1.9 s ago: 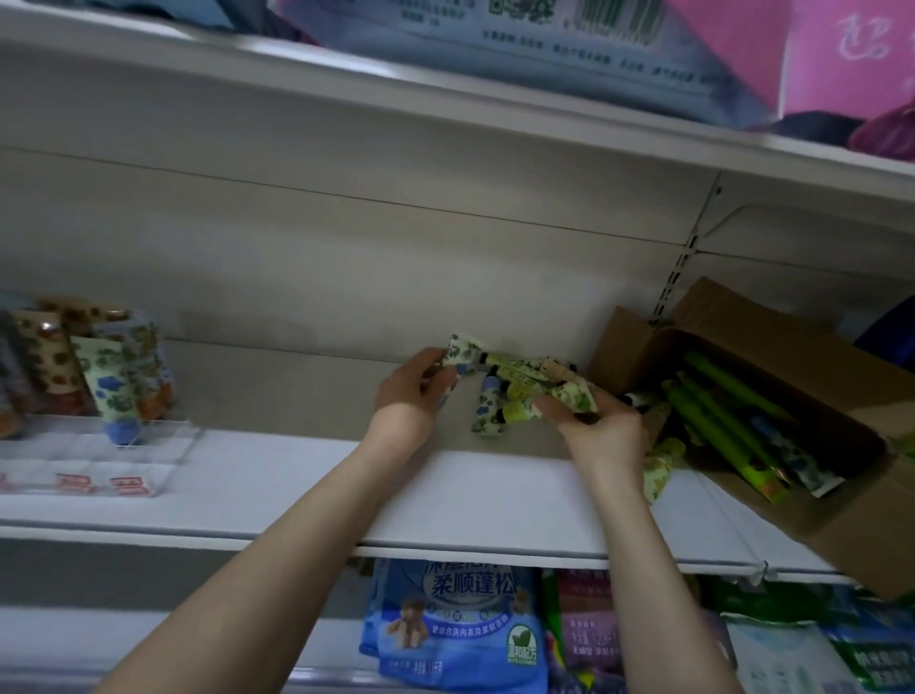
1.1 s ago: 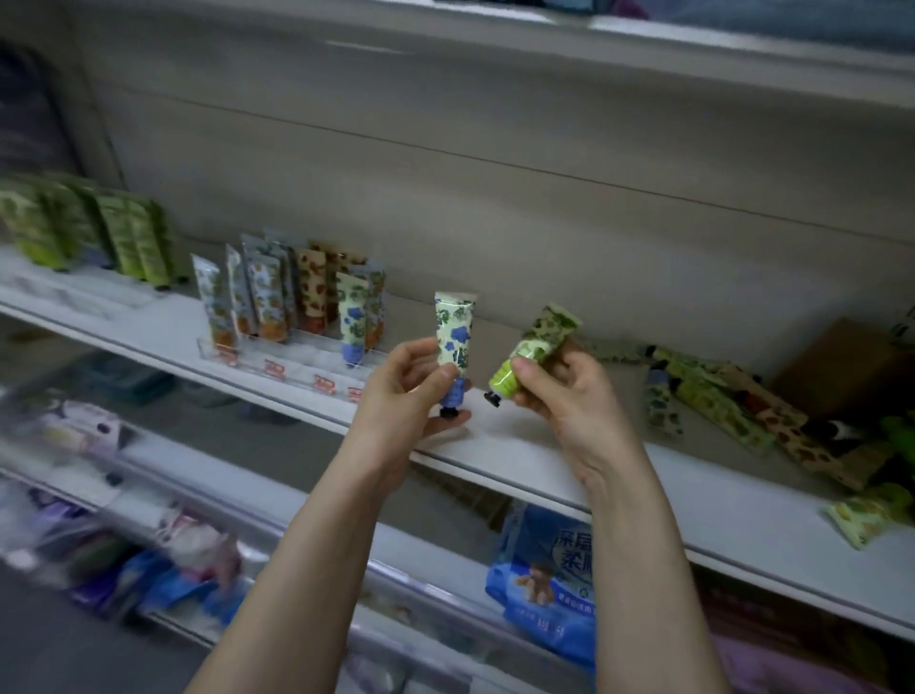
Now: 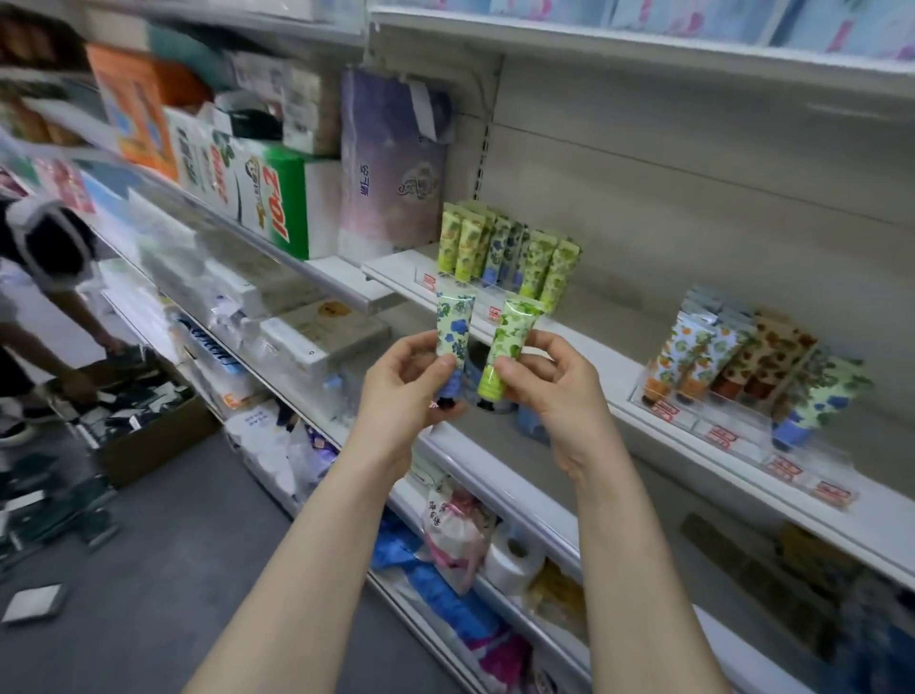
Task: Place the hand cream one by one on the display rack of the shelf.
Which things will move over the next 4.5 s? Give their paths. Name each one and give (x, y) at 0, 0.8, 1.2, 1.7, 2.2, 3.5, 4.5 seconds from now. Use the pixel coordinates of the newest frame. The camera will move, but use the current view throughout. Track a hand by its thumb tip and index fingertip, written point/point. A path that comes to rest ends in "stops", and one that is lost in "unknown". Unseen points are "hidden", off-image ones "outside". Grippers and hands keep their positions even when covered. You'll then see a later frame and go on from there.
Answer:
blue floral hand cream tube: (453, 345) (460, 243) (471, 231) (479, 231) (483, 231) (504, 235) (505, 244)
green leaf-print hand cream tube: (508, 348) (517, 255) (542, 254) (530, 268) (514, 266) stops
left hand: (450, 359)/(450, 340) (456, 261)/(455, 247) (466, 249)/(468, 235) (475, 252)/(479, 236) (479, 252)/(483, 234) (496, 221)/(503, 217) (504, 215)/(512, 207)
right hand: (496, 362)/(506, 338) (507, 255)/(519, 246) (535, 252)/(548, 245) (521, 269)/(535, 261) (521, 240)/(539, 229) (519, 208)/(518, 211) (544, 206)/(532, 208)

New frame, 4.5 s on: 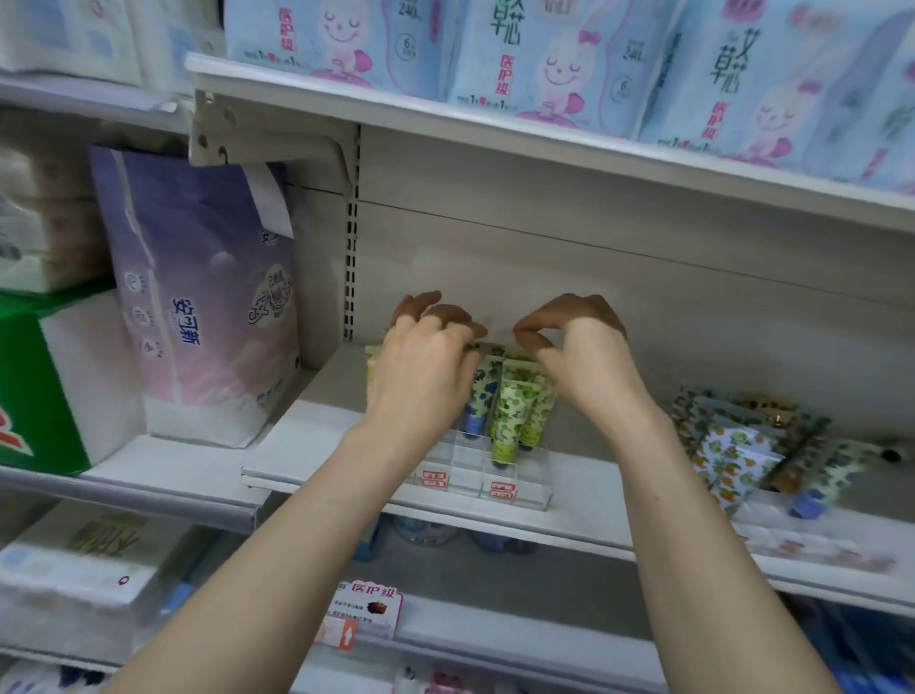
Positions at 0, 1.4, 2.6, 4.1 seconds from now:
left hand: (471, 352)/(470, 334) outside outside outside
right hand: (526, 334)/(510, 338) outside outside outside

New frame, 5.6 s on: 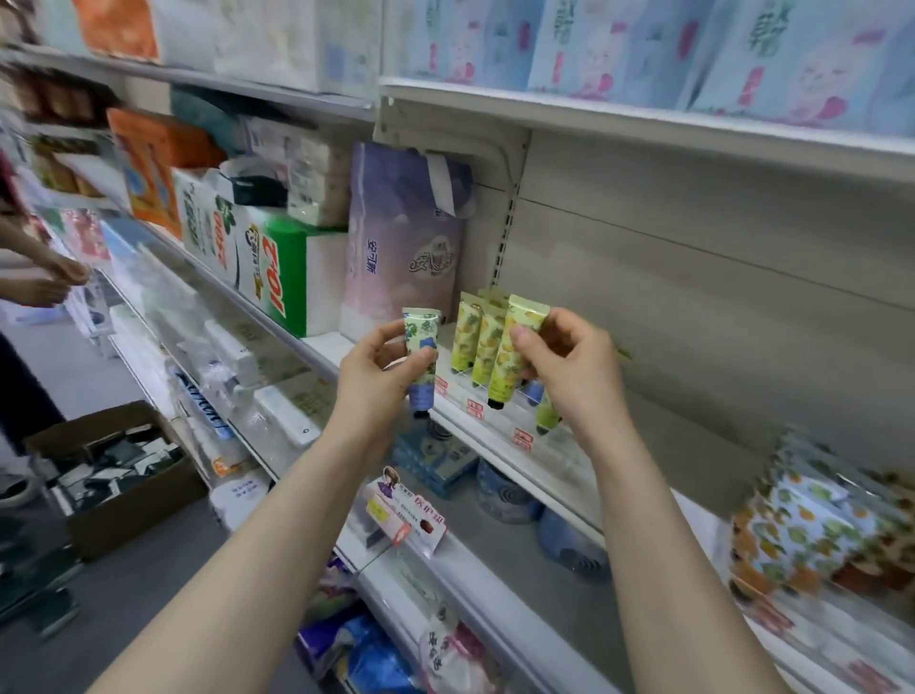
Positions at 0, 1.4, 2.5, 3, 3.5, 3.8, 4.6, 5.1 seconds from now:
blue floral hand cream tube: (422, 358) (456, 322) (508, 361) stops
yellow-green fruit-print hand cream tube: (515, 351) (484, 348) stops
left hand: (431, 352)/(418, 326) (461, 314)/(462, 288) (477, 317)/(482, 302) (478, 316)/(484, 292) (580, 350)/(595, 323) (707, 434)/(735, 403) unknown
right hand: (513, 325)/(519, 339) (454, 263)/(460, 271) (505, 319)/(510, 318) (517, 310)/(522, 306) (624, 364)/(632, 344) (781, 475)/(788, 443) unknown

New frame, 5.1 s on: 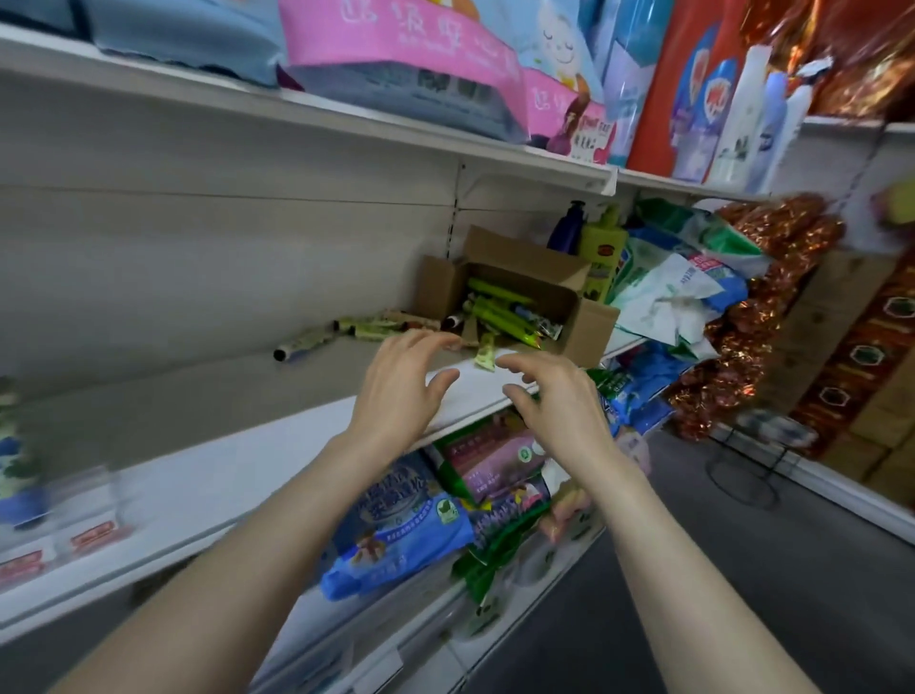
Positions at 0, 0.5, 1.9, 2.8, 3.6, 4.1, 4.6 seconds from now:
green leaf-print hand cream tube: (375, 332) (399, 329) (345, 322) (84, 485) hidden outside outside
beige and red hand cream tube: hidden (434, 326) (426, 310) (215, 441) hidden outside outside
left hand: (454, 369)/(456, 337) (390, 332)/(401, 309) (359, 337)/(356, 332) (102, 513)/(101, 481) unknown
right hand: (508, 389)/(498, 361) (463, 337)/(449, 321) (415, 301)/(421, 289) (185, 405)/(176, 392) unknown

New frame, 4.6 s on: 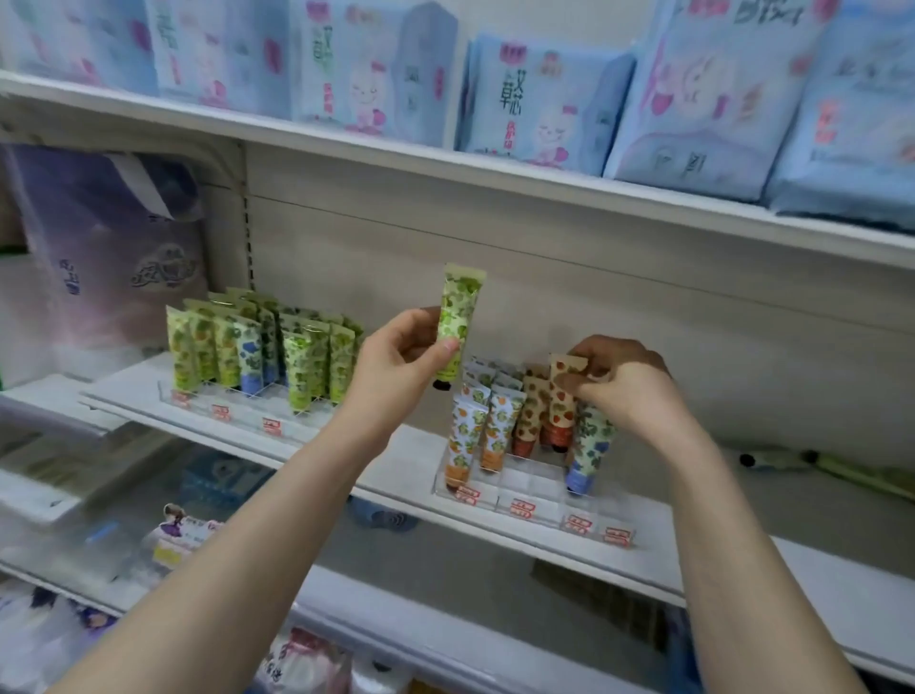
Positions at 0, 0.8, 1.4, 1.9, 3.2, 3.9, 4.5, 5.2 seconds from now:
green leaf-print hand cream tube: (455, 323) (446, 334) (431, 356) (353, 369) (324, 373) stops
beige and red hand cream tube: (563, 401) (557, 424) stops
left hand: (454, 340)/(454, 319) (442, 348)/(443, 326) (425, 375)/(433, 347) (328, 392)/(338, 366) (287, 367)/(302, 348) (559, 419)/(577, 399) outside outside
right hand: (558, 376)/(562, 364) (557, 388)/(557, 382) (444, 312)/(444, 312) (358, 331)/(361, 340) (343, 336)/(350, 332) (618, 427)/(617, 416) outside outside

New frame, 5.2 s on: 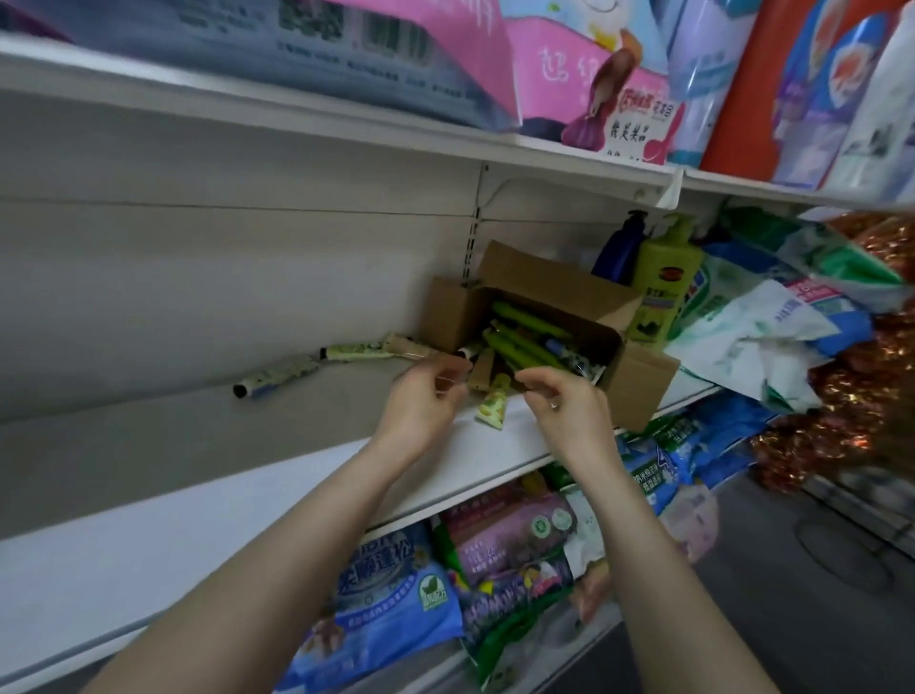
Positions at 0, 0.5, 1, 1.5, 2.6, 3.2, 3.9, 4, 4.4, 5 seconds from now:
beige and red hand cream tube: (482, 371) (479, 371) (476, 371) (439, 380) (47, 621) hidden hidden hidden hidden hidden
yellow-green fruit-print hand cream tube: (495, 402) (493, 405) (502, 403) (486, 398) (167, 510) hidden hidden hidden hidden hidden
left hand: (464, 385)/(471, 367) (507, 366)/(493, 370) (474, 382)/(461, 368) (424, 378)/(423, 383) (69, 590)/(35, 548) unknown
right hand: (533, 390)/(517, 375) (522, 393)/(486, 381) (523, 395)/(500, 381) (504, 394)/(488, 380) (179, 525)/(157, 526) unknown

